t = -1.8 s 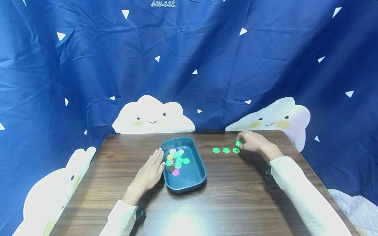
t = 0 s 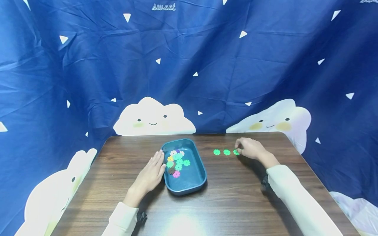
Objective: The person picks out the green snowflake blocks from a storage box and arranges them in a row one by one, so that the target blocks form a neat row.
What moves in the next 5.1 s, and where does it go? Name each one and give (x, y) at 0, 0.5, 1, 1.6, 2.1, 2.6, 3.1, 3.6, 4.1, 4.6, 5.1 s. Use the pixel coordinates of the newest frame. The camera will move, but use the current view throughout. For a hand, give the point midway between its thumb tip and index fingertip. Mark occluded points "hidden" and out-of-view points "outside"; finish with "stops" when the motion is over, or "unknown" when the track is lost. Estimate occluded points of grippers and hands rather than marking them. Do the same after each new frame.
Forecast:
green snowflake block: (170, 165) (170, 165) (170, 165) (170, 165) (167, 163) (169, 162) (170, 158) (182, 151) (198, 145) (221, 143) (242, 145)
right hand: (240, 149) (205, 146) (181, 155) (173, 159) (172, 163) (173, 162) (174, 159) (184, 153) (202, 144) (225, 144) (246, 146)

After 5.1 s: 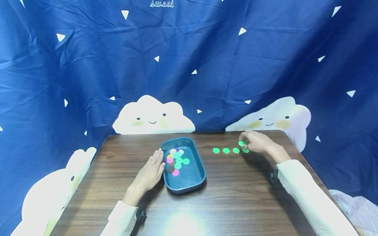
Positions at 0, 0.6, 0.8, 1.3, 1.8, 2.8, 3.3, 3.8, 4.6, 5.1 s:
green snowflake block: (242, 144) (254, 149) stops
green snowflake block: (177, 156) (177, 156) (177, 156) (177, 156) (177, 156) (177, 156) (177, 156) (177, 156) (173, 153) (176, 147)
right hand: (246, 144) (258, 149) (258, 150) (258, 150) (247, 146) (186, 147) (180, 149) (179, 154) (177, 153) (181, 148)

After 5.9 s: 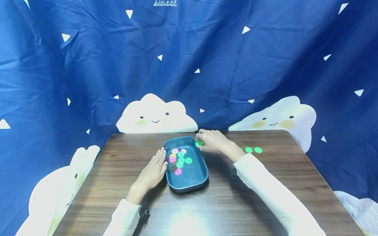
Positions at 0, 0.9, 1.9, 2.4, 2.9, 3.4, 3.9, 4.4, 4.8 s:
green snowflake block: (199, 144) (219, 157) (220, 165) stops
right hand: (202, 144) (223, 156) (224, 165) (223, 164) (219, 160) (204, 153) (187, 150) (181, 150) (182, 151)

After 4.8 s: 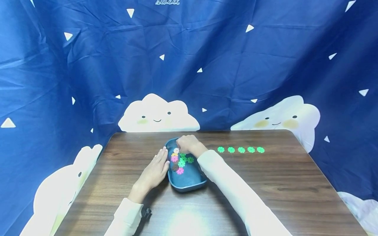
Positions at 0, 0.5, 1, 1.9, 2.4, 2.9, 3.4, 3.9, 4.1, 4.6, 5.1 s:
green snowflake block: (182, 155) hidden hidden (178, 150) (186, 145) (201, 144) (221, 148) (232, 155) (233, 159) (233, 163) (233, 165)
right hand: (184, 150) (184, 152) (183, 152) (183, 150) (189, 146) (205, 144) (224, 147) (235, 155) (237, 159) (238, 163) (237, 165)

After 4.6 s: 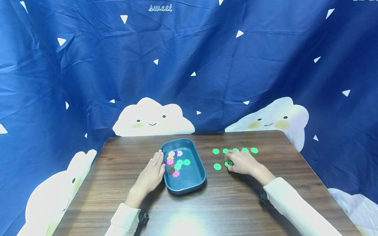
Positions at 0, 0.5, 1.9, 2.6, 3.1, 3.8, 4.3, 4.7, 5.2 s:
right hand: (232, 164) (232, 166) (197, 152) (182, 156) (181, 159) stops

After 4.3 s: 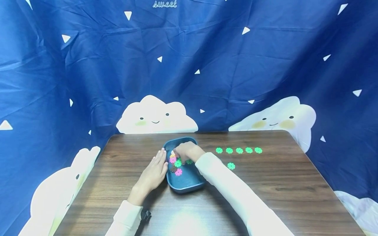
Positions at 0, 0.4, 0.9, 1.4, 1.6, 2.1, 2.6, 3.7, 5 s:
green snowflake block: hidden hidden hidden (179, 155) (182, 152) (193, 147) (206, 145) (239, 154) (243, 164)
right hand: (185, 161) (184, 161) (185, 159) (185, 155) (186, 153) (197, 148) (211, 146) (243, 154) (247, 165)

